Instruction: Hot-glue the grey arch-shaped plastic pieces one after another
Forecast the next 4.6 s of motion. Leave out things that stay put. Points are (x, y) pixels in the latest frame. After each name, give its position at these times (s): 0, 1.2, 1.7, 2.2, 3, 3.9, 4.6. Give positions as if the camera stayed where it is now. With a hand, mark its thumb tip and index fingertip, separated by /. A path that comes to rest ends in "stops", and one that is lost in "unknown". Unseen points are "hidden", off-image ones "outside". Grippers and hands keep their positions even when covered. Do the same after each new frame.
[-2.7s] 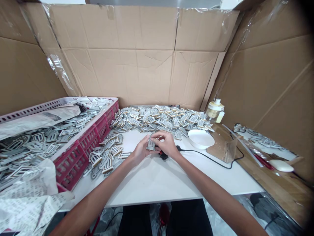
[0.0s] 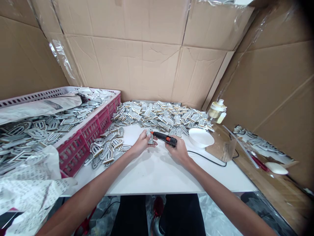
grey arch-shaped plastic piece: (150, 137) (146, 130) (148, 131) (148, 131) (148, 130) (147, 129) (142, 128)
left hand: (155, 133)/(153, 134) (150, 129)/(148, 127) (151, 130)/(149, 127) (151, 130)/(150, 127) (152, 130)/(150, 129) (150, 129)/(149, 126) (142, 124)/(141, 126)
right hand: (168, 144)/(168, 145) (167, 144)/(169, 144) (167, 146)/(168, 146) (168, 146)/(169, 145) (167, 146)/(169, 146) (166, 149)/(167, 148) (170, 146)/(168, 136)

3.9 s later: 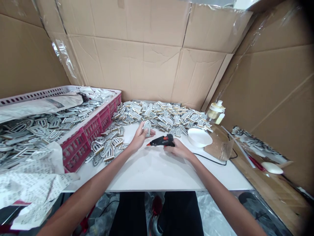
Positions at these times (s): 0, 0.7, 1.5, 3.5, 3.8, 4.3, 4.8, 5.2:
grey arch-shaped plastic piece: hidden hidden hidden (109, 133) (111, 127) (151, 130) (151, 133) (151, 135)
left hand: (150, 128)/(149, 125) (142, 124)/(142, 125) (145, 125)/(144, 125) (143, 127)/(144, 126) (141, 126)/(144, 125) (144, 123)/(151, 125) (152, 132)/(152, 128) (151, 132)/(152, 129)
right hand: (165, 147)/(166, 147) (169, 145)/(167, 135) (152, 138)/(153, 130) (108, 136)/(110, 132) (108, 128)/(112, 123) (150, 124)/(149, 118) (195, 135)/(193, 130) (198, 137)/(195, 133)

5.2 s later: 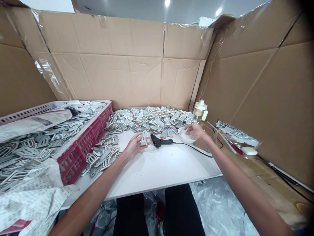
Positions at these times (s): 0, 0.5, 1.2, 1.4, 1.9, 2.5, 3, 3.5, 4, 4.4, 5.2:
right hand: (187, 134)/(184, 131) (182, 128)/(180, 125) (147, 137)/(145, 135) (147, 138)/(144, 135) (160, 136)/(155, 128) (168, 144)/(160, 135) (166, 143)/(162, 135) (164, 145)/(161, 141) stops

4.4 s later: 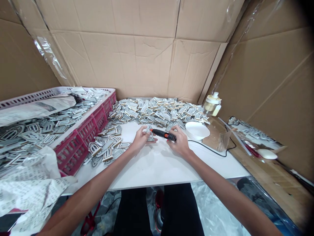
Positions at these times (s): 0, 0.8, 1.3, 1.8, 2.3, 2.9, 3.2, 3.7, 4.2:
grey arch-shaped plastic piece: (149, 134) (148, 134) (151, 132) (147, 129) (147, 128) (148, 129) (148, 129) (148, 129) (147, 125)
left hand: (155, 131)/(151, 129) (153, 131)/(151, 129) (154, 132)/(152, 128) (150, 128)/(146, 125) (151, 128)/(148, 125) (152, 129)/(149, 126) (152, 129)/(149, 125) (151, 129)/(149, 125) (149, 127)/(147, 121)

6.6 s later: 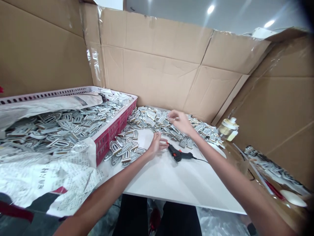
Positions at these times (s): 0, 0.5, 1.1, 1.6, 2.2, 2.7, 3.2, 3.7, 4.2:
grey arch-shaped plastic piece: hidden hidden (140, 122) (165, 135) (164, 139) (164, 139) (164, 139) (166, 142) (167, 143)
right hand: (170, 119)/(167, 118) (130, 135)/(128, 128) (143, 120)/(145, 124) (168, 139)/(168, 139) (208, 147)/(207, 147) (212, 148)/(208, 146) (216, 146)/(210, 143) (193, 140)/(188, 133) (170, 139)/(168, 137)

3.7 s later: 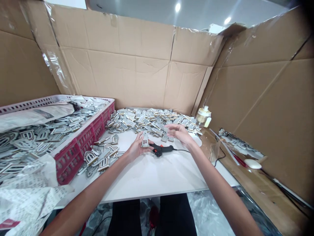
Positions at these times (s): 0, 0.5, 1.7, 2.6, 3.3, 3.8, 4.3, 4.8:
black and orange hot glue gun: (160, 149) (160, 149) (158, 150) (161, 146) (162, 145) (162, 145) (160, 146) (164, 143)
left hand: (145, 135)/(146, 133) (144, 134)/(149, 133) (146, 139)/(146, 137) (148, 142)/(147, 140) (149, 143)/(149, 141) (149, 143)/(149, 141) (149, 143)/(149, 141) (148, 141)/(147, 139)
right hand: (169, 133)/(164, 127) (148, 136)/(146, 134) (171, 153)/(160, 144) (161, 151)/(160, 149) (162, 149)/(163, 149) (162, 149)/(164, 149) (162, 150)/(161, 146) (164, 147)/(164, 146)

